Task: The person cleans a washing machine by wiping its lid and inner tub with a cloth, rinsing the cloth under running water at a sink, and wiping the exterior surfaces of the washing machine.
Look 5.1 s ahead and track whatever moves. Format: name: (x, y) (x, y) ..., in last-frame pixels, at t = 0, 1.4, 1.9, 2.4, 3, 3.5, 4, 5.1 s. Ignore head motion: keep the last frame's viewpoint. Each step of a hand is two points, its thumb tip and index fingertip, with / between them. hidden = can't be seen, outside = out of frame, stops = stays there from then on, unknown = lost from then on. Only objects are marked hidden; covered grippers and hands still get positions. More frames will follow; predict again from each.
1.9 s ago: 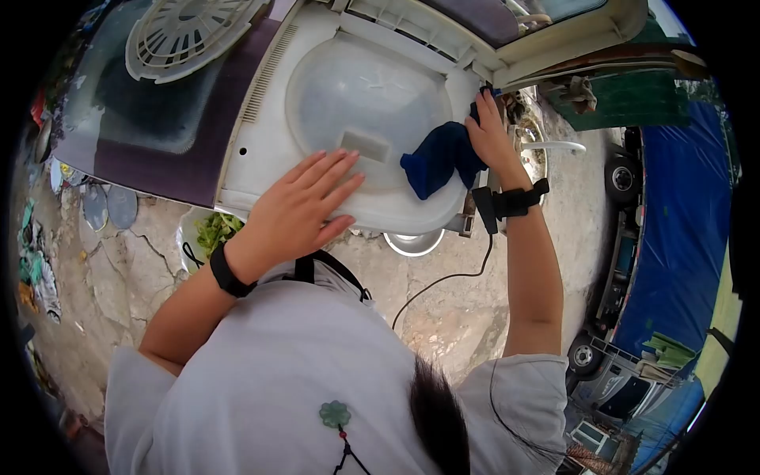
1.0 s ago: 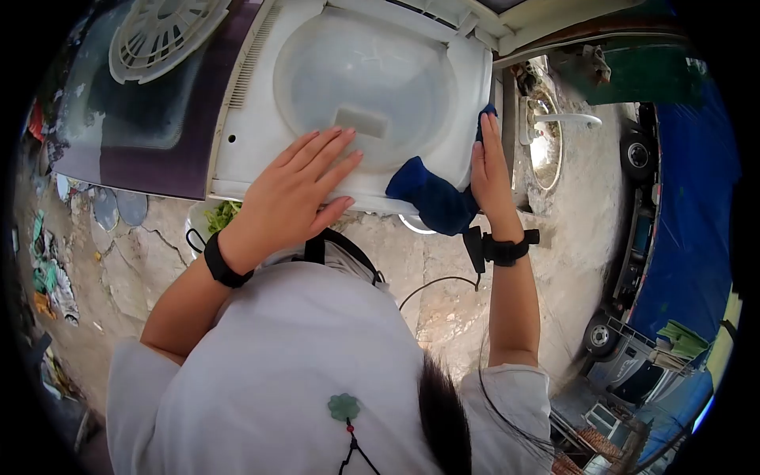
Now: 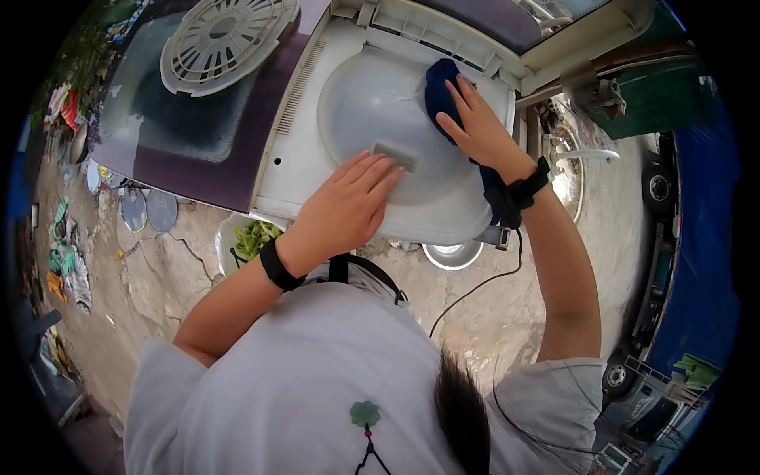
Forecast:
dark blue cloth: (444, 101) (459, 132) (483, 140) (478, 137) (438, 123) (442, 127) (428, 141) (449, 146)
left hand: (380, 202)/(401, 171) (377, 203)/(398, 170) (377, 202)/(400, 168) (375, 200)/(399, 167) (376, 201)/(402, 168) (377, 201)/(401, 171) (378, 208)/(388, 194) (377, 212)/(381, 197)
right hand: (443, 110)/(450, 81) (411, 77)/(387, 55) (463, 95)/(442, 74) (469, 97)/(448, 76) (408, 96)/(395, 69) (416, 96)/(402, 74) (405, 164)/(391, 151) (411, 170)/(419, 169)

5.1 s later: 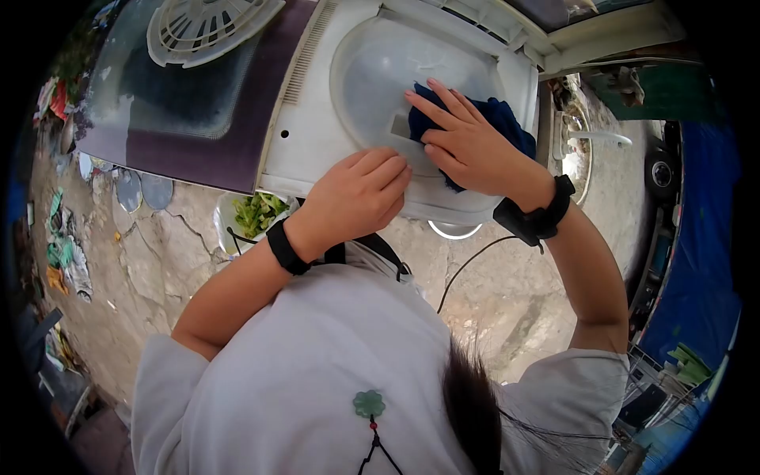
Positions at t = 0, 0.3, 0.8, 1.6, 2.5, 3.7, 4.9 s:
dark blue cloth: (475, 122) (473, 123) (453, 127) (506, 156) (537, 185) (527, 51) (511, 31)
translucent inner spin-tub lid: (413, 88) (413, 88) (413, 88) (413, 88) (420, 94) outside outside
left hand: (397, 191)/(402, 175) (394, 193)/(401, 177) (393, 186)/(410, 165) (393, 165)/(407, 145) (374, 169)/(400, 139) outside outside
right hand: (434, 146)/(441, 144) (422, 143)/(423, 144) (453, 145)/(439, 136) (513, 146)/(516, 126) (559, 155)/(570, 139) (572, 8)/(583, 0) outside

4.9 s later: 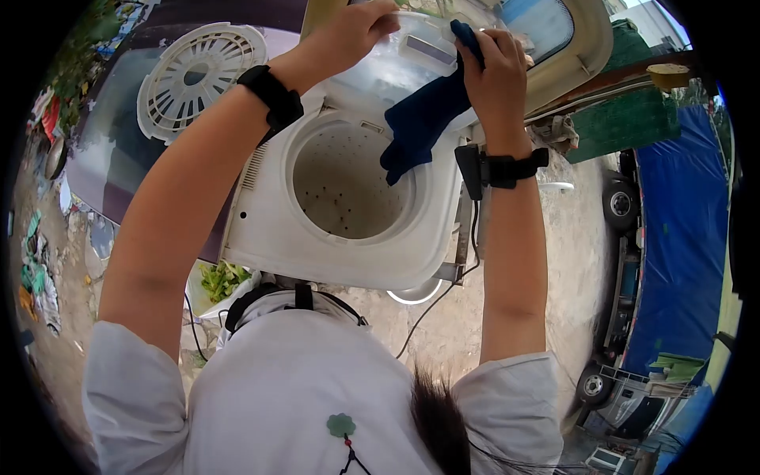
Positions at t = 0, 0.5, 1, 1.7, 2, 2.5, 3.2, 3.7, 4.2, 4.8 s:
dark blue cloth: (425, 116) (430, 119) (427, 131) (413, 153) (439, 130) (433, 125) (353, 96) (360, 96) (353, 90) (410, 79)
translucent inner spin-tub lid: (398, 69) (395, 69) (408, 72) (408, 76) (407, 72) (407, 68) (402, 68) (407, 73) (412, 72) (391, 47)
left hand: (391, 25)/(389, 24) (392, 24)/(393, 15) (394, 32)/(399, 14) (392, 25)/(389, 24) (393, 23)/(389, 25) (375, 27)/(387, 24) (333, 34)/(360, 22) (330, 34)/(342, 23) (326, 33)/(342, 24) (336, 31)/(349, 20)
right hand: (456, 41)/(472, 34) (465, 50)/(480, 45) (480, 87)/(484, 108) (443, 134)/(450, 129) (482, 78)/(489, 72) (486, 82)/(492, 79) (381, 17)/(379, 15) (384, 16)/(384, 17) (389, 14)/(387, 13) (470, 38)/(484, 38)

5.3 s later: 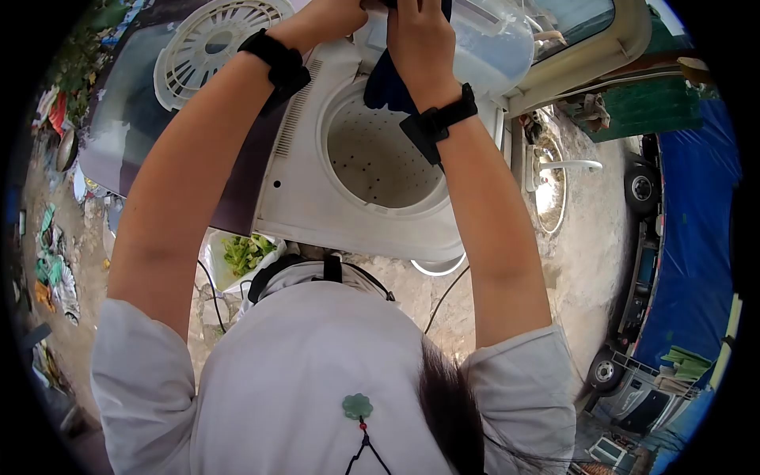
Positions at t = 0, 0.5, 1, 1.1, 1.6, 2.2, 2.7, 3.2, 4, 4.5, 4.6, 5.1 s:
dark blue cloth: (389, 78) (440, 100) (457, 106) (463, 113) (458, 125) (522, 123) (365, 149) (330, 177) (335, 196) (334, 177) (338, 192) (346, 205)
translucent inner spin-tub lid: (465, 45) (426, 55) (430, 61) (435, 59) (449, 60) stops
left hand: (360, 5)/outside (360, 4)/outside (382, 12)/outside (384, 10)/outside (370, 10)/outside (426, 173)/(449, 104) (338, 179)/(339, 153) (308, 226)/(312, 213) (302, 245)/(309, 232) (312, 226)/(323, 210) (308, 248)/(319, 235) (306, 230)/(319, 218)
right hand: (398, 15)/outside (421, 32)/(407, 12) (478, 63)/(470, 48) (478, 68)/(468, 54) (480, 122)/(474, 106) (596, 115)/(589, 92) (396, 91)/(401, 85) (324, 95)/(341, 90) (317, 153)/(328, 150) (321, 105)/(327, 103) (318, 150)/(323, 145) (326, 174)/(332, 170)

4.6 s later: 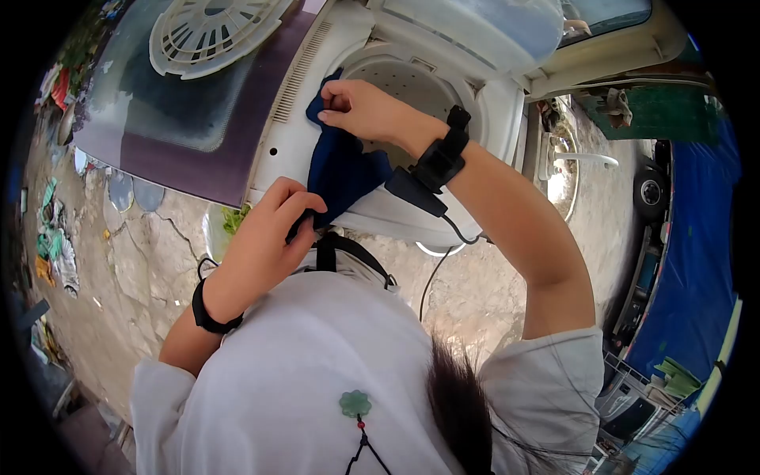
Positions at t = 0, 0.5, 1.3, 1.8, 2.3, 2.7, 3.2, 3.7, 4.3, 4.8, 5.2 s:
dark blue cloth: (341, 164) (349, 178) (383, 174) (386, 80) (394, 80) (442, 128) (415, 180) (422, 182) (340, 161) (338, 172) (410, 193)
left hand: (304, 224)/(316, 210) (302, 204)/(318, 191) (328, 193)/(348, 172) (363, 142)/(380, 133) (391, 131)/(392, 131) (416, 146)/(434, 117) (414, 165)/(425, 166) (420, 182)/(423, 175) (313, 224)/(318, 204) (312, 235)/(327, 215) (426, 255)/(449, 242)
right hand: (321, 117)/(328, 112) (330, 144)/(336, 139) (383, 107)/(385, 100) (424, 87)/(420, 81) (426, 88)/(424, 83) (465, 105)/(464, 105) (434, 179)/(438, 184) (464, 186)/(449, 177) (354, 211)/(352, 204) (355, 239)/(354, 215) (466, 253)/(464, 235)

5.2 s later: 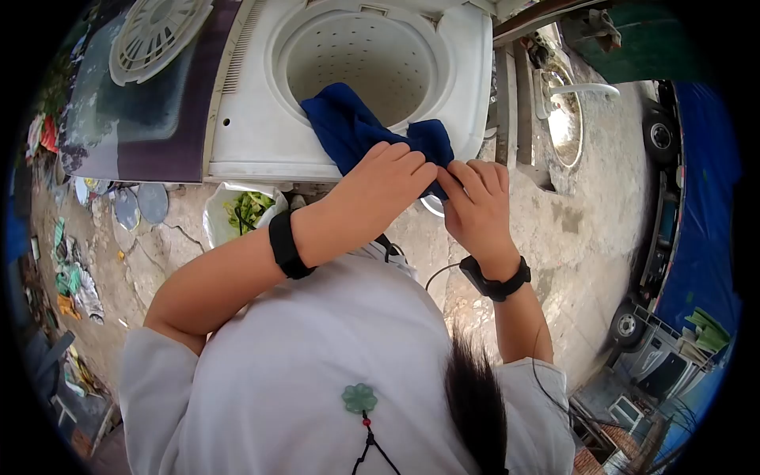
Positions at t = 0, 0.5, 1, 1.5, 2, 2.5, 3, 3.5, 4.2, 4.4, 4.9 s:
dark blue cloth: (370, 133) (430, 134) (437, 119) (385, 181) (379, 148) (400, 160) (278, 144) (430, 159) (453, 176) (485, 197) (582, 227)
left hand: (404, 199)/(425, 179) (394, 166)/(411, 155) (414, 158)/(428, 142) (294, 209)/(305, 196) (314, 190)/(338, 145) (354, 184)/(371, 145) (235, 184)/(241, 143) (383, 188)/(412, 150) (443, 180)/(468, 140) (461, 186)/(484, 155) (587, 218)/(591, 209)
right hand: (451, 191)/(442, 169) (454, 152)/(461, 131) (474, 116)/(478, 96) (462, 187)/(475, 171) (358, 187)/(387, 144) (403, 188)/(420, 156) (276, 181)/(281, 149) (413, 191)/(447, 164) (453, 214)/(448, 197) (497, 213)/(489, 197) (590, 236)/(589, 231)

